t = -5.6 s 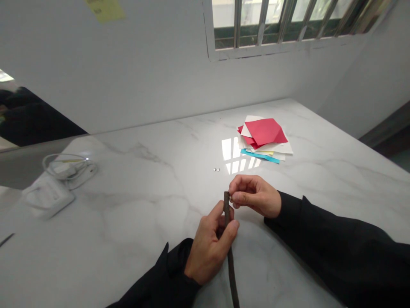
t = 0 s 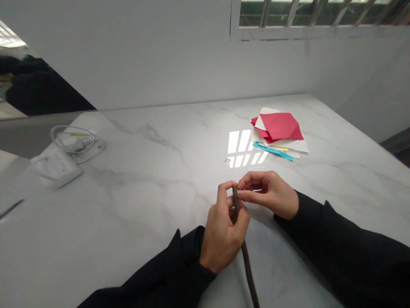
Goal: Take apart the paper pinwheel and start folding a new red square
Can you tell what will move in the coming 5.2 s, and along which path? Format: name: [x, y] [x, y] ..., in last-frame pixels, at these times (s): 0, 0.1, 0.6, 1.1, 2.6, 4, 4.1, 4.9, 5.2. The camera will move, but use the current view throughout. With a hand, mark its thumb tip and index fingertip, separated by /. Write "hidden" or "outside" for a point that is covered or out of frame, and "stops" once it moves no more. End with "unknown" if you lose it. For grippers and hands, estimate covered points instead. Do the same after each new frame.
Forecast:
long dark brown paper stick: [245, 252] [243, 252] [245, 252] [247, 254] [246, 249] [222, 244] [222, 244] [226, 248] [226, 246]
left hand: [246, 204]/[241, 190] [245, 204]/[239, 190] [241, 205]/[239, 184] [240, 206]/[239, 189] [239, 202]/[239, 190] [237, 186]/[233, 189] [240, 187]/[236, 190] [239, 192]/[237, 193] [238, 190]/[235, 187]
right hand: [236, 197]/[238, 193] [236, 198]/[238, 192] [235, 196]/[237, 196] [233, 197]/[241, 199] [231, 193]/[234, 198] [243, 185]/[242, 184] [243, 185]/[242, 185] [240, 190]/[240, 191] [240, 187]/[239, 191]

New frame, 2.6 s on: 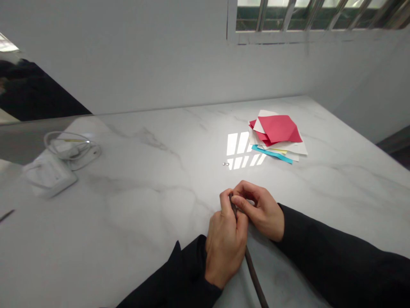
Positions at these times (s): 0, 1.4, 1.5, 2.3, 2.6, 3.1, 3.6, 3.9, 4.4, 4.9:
long dark brown paper stick: [248, 257] [223, 253] [223, 254] [227, 258] [227, 255] [224, 264] [232, 246] [230, 244] [224, 244] [227, 264]
small metal pinwheel fastener: hidden [241, 189] [241, 190] [242, 196] [241, 195] [240, 199] [242, 188] [241, 186] [243, 190] [239, 203]
left hand: [239, 207]/[239, 195] [238, 192]/[233, 194] [241, 193]/[236, 196] [239, 198]/[238, 199] [239, 196]/[236, 192] [232, 206]/[239, 186] [241, 197]/[235, 177] [245, 208]/[240, 177] [243, 201]/[237, 178] [243, 207]/[229, 179]
right hand: [231, 198]/[234, 204] [243, 190]/[242, 190] [244, 191]/[242, 191] [240, 195]/[240, 197] [240, 193]/[239, 197] [241, 198]/[238, 203] [244, 186]/[242, 192] [245, 186]/[242, 192] [246, 188]/[243, 193] [238, 200]/[237, 206]

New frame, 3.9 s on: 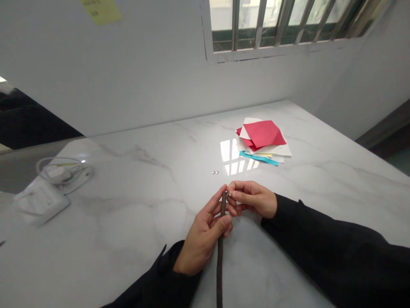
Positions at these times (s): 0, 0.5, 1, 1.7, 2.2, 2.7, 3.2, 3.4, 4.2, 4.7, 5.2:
long dark brown paper stick: [220, 252] [216, 253] [219, 273] [220, 237] [219, 237] [220, 238] [219, 234] stops
small metal pinwheel fastener: [229, 194] [230, 198] [227, 211] [225, 215] [226, 216] [227, 216] [225, 211] [225, 211] [228, 215] stops
left hand: [233, 216]/[228, 185] [230, 209]/[227, 187] [232, 214]/[219, 188] [232, 220]/[220, 191] [225, 219]/[221, 191] [225, 220]/[222, 193] [227, 215]/[221, 192] [228, 213]/[221, 193] [229, 216]/[226, 193] [227, 215]/[225, 193] [225, 216]/[224, 191]
right hand: [230, 194]/[231, 200] [231, 196]/[231, 201] [224, 208]/[227, 214] [223, 212]/[227, 219] [222, 211]/[227, 219] [222, 210]/[228, 220] [222, 209]/[226, 216] [221, 208]/[226, 213] [225, 215]/[230, 218] [223, 212]/[229, 218] [223, 216]/[227, 214]

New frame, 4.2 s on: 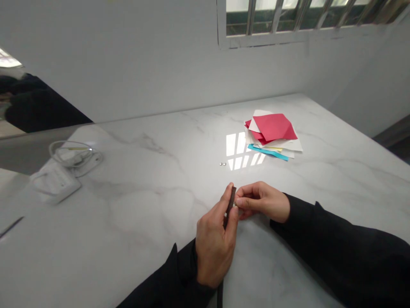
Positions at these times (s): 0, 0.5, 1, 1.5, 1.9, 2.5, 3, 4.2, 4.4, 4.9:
long dark brown paper stick: [225, 224] [224, 225] [223, 223] [227, 220] [228, 214] [229, 219] stops
left hand: [236, 206]/[233, 184] [234, 205]/[232, 183] [231, 206]/[231, 181] [235, 209]/[231, 183] [237, 213]/[230, 183] [240, 218]/[232, 185] [242, 218]/[233, 186] [237, 221]/[232, 186] [241, 220]/[233, 185] [238, 221]/[233, 186]
right hand: [233, 204]/[237, 208] [231, 201]/[236, 208] [231, 205]/[233, 204] [229, 210]/[234, 207] [225, 207]/[233, 207] [227, 204]/[235, 210] [229, 206]/[237, 211] [228, 205]/[235, 206] [228, 206]/[236, 210] [233, 201]/[229, 202]

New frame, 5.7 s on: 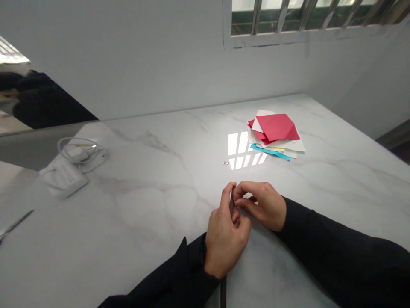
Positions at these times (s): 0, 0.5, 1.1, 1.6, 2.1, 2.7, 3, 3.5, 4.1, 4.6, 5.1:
long dark brown paper stick: [232, 214] [231, 214] [231, 214] [232, 216] [197, 255] [199, 264] stops
small metal pinwheel fastener: hidden hidden [234, 203] [236, 202] [239, 189] [237, 194] [237, 196] [234, 194] stops
left hand: [241, 218]/[236, 186] [240, 219]/[236, 186] [241, 218]/[236, 185] [241, 220]/[238, 186] [213, 196]/[219, 178] [237, 197]/[239, 195] [239, 196]/[238, 195] [234, 194]/[234, 196] [233, 195]/[238, 197] [236, 198]/[237, 196] [236, 196]/[236, 206]
right hand: [239, 201]/[238, 204] [237, 200]/[236, 202] [237, 203]/[235, 204] [241, 199]/[240, 205] [238, 188]/[241, 186] [236, 198]/[239, 190] [235, 198]/[237, 193] [234, 194]/[230, 201] [233, 193]/[232, 199] [232, 193]/[233, 197] [238, 192]/[237, 197]

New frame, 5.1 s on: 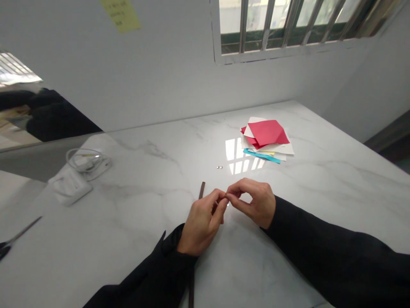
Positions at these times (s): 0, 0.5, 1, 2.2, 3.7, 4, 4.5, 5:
small metal pinwheel fastener: [226, 195] [227, 197] [225, 199] [224, 197] [226, 202] [228, 204] [229, 210] [229, 206]
left hand: [228, 198]/[228, 208] [228, 196]/[225, 210] [227, 198]/[223, 209] [227, 197]/[224, 211] [230, 200]/[225, 208] [230, 204]/[225, 210] [232, 212]/[228, 215] [230, 207]/[227, 214]
right hand: [229, 194]/[229, 199] [230, 196]/[228, 201] [228, 199]/[224, 204] [224, 201]/[224, 198] [224, 203]/[224, 200] [225, 207]/[227, 203] stops

